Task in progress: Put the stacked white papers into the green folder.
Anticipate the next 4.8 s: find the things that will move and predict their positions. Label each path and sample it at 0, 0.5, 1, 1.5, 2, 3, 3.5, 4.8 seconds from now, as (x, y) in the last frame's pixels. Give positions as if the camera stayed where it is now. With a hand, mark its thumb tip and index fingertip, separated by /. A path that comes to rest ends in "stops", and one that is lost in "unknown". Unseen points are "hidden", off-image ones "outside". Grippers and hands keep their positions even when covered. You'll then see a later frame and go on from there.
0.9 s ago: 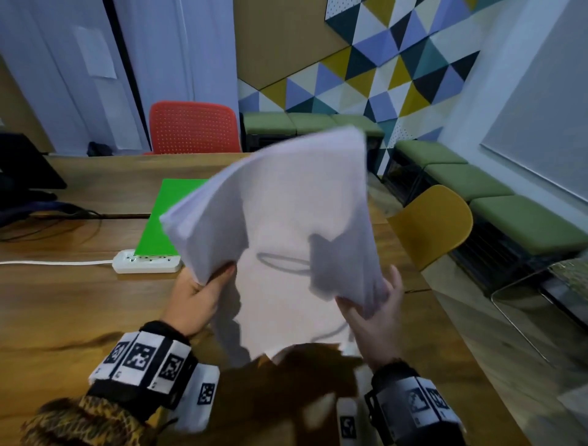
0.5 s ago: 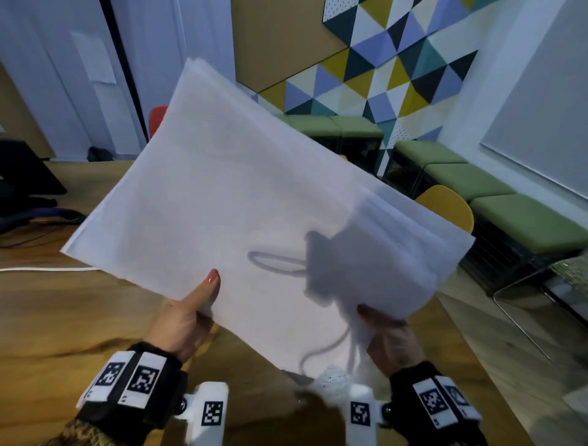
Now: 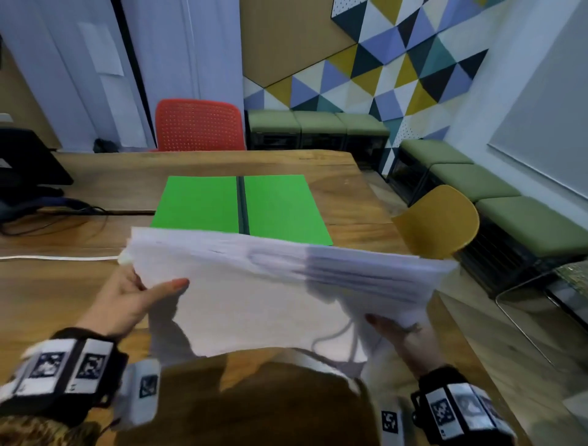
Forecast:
stack of white papers: (280, 294) (274, 317) (269, 307) (277, 310) (273, 315) (272, 316) (265, 314) (270, 314)
left hand: (195, 288)/(193, 282) (186, 320)/(187, 278) (189, 303)/(187, 271) (194, 296)/(185, 285) (191, 295)/(180, 284) (187, 298)/(163, 270) (168, 267)/(151, 258) (194, 330)/(188, 318)
right hand: (370, 322)/(375, 306) (373, 316)/(408, 272) (362, 304)/(377, 261) (361, 295)/(368, 262) (363, 301)/(359, 292) (364, 303)/(400, 264) (371, 270)/(371, 267) (348, 325)/(352, 306)

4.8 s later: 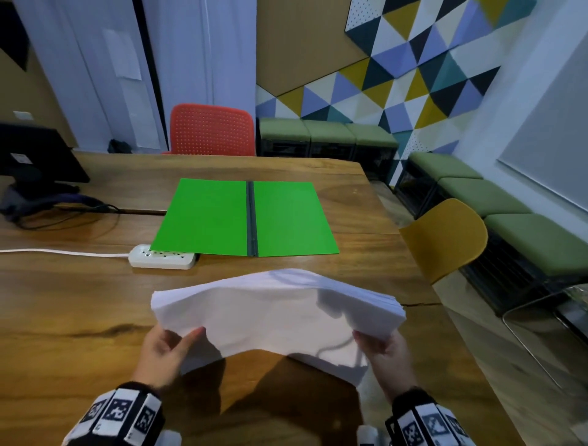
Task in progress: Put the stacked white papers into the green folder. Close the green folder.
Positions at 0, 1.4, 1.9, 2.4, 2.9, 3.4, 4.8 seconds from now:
stack of white papers: (276, 319) (296, 292) (296, 286) (303, 275) (301, 242) (319, 242) (300, 310)
green folder: (249, 217) (249, 217) (249, 217) (249, 217) (249, 217) (236, 207) (232, 275)
left hand: (201, 331)/(196, 319) (235, 265)/(251, 208) (245, 284)/(247, 275) (253, 304)/(253, 315) (233, 235)/(241, 242) (236, 248)/(233, 250) (195, 332)/(174, 309)
right hand: (353, 334)/(358, 316) (363, 277)/(380, 225) (341, 301)/(337, 309) (339, 302)/(342, 326) (323, 271)/(325, 269) (336, 270)/(341, 266) (330, 333)/(346, 336)

